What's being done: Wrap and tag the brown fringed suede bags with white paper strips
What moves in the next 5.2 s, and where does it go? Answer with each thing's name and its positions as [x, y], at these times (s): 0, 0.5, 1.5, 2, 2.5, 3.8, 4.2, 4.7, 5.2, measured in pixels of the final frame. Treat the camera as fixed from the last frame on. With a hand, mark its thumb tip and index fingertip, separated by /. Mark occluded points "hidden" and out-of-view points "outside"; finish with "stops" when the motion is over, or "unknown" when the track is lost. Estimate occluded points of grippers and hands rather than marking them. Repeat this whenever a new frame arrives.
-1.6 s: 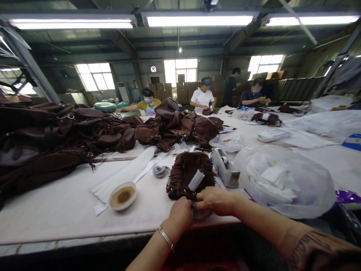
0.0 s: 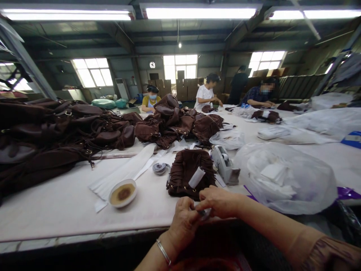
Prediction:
coiled strap wrapped in white paper: [201, 210] [196, 210] [195, 208] [194, 208] [197, 210] [197, 207] [199, 211] [198, 210] [201, 208]
left hand: [202, 217]/[203, 219] [199, 217]/[195, 218] [191, 215]/[195, 211] [190, 216]/[191, 217] [195, 207]/[193, 213] [191, 210]/[193, 217] [201, 219]/[198, 221] [198, 215]/[196, 215] [201, 212]/[197, 217]
right hand: [210, 217]/[200, 214] [206, 216]/[203, 214] [201, 214]/[199, 214] [201, 218]/[201, 212] [204, 222]/[204, 222] [206, 215]/[207, 216] [205, 214]/[203, 212] [201, 216]/[201, 213] [207, 213]/[208, 220]

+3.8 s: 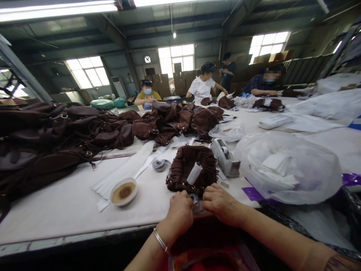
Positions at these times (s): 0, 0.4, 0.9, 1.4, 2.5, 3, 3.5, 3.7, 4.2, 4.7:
brown fringed suede bag: [192, 169] [192, 169] [192, 169] [192, 169] [192, 169] [192, 169] [191, 177] [192, 176] stops
coiled strap wrapped in white paper: [196, 202] [198, 206] [197, 205] [201, 203] [191, 209] [180, 210] [184, 209] [187, 209] [193, 214] [194, 216]
left hand: [191, 206]/[193, 212] [200, 214]/[198, 216] [198, 210]/[196, 210] [201, 207]/[197, 212] [189, 216]/[189, 218] [179, 220]/[178, 219] [183, 216]/[187, 216] [186, 217]/[190, 216] [194, 221]/[196, 219] [196, 224]/[197, 221]
right hand: [205, 210]/[207, 211] [204, 209]/[202, 207] [201, 211]/[200, 208] [206, 208]/[207, 214] [197, 219]/[195, 211] [182, 220]/[188, 213] [203, 201]/[197, 198] [213, 200]/[208, 196] [200, 216]/[203, 228] [201, 210]/[206, 226]

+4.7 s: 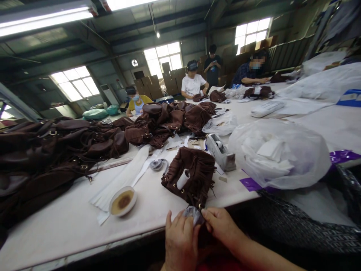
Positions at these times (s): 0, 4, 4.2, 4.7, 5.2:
coiled strap wrapped in white paper: [193, 216] hidden [178, 199] [182, 201] [181, 203]
strip of clear tape: hidden [198, 185] [196, 201] [194, 208] [188, 207]
right hand: [200, 209]/[207, 225] [204, 187]/[209, 195] [203, 201]/[211, 209] [197, 208]/[205, 215] [193, 207]/[190, 205]

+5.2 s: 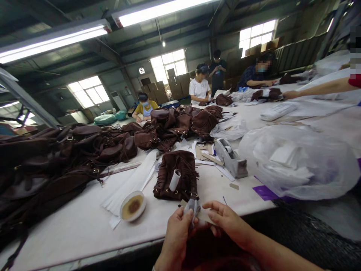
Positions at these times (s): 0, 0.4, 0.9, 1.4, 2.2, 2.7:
coiled strap wrapped in white paper: [192, 210] [191, 211] [189, 218] [186, 220] [184, 221] [189, 217]
strip of clear tape: [200, 215] [188, 206] hidden hidden hidden hidden
left hand: [196, 208]/[194, 213] [197, 214]/[197, 216] [192, 222]/[195, 220] [189, 218]/[192, 228] [190, 218]/[191, 229] [191, 221]/[194, 228]
right hand: [206, 215]/[202, 213] [199, 211]/[197, 217] [191, 211]/[188, 217] [188, 209]/[185, 215] [189, 216]/[191, 219] [191, 214]/[189, 216]

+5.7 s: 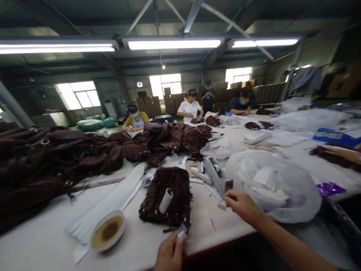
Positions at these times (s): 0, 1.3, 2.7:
strip of clear tape: [228, 186] [181, 239] hidden
right hand: [224, 200]/[225, 205] [181, 238]/[189, 248] [182, 243]/[179, 237]

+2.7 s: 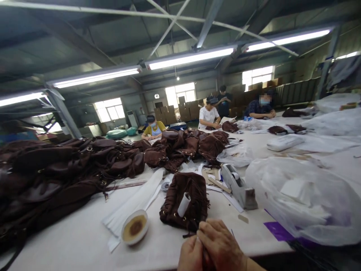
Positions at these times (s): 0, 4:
brown fringed suede bag: [185, 200] [174, 183]
left hand: [206, 233]/[208, 248] [143, 155]/[146, 154]

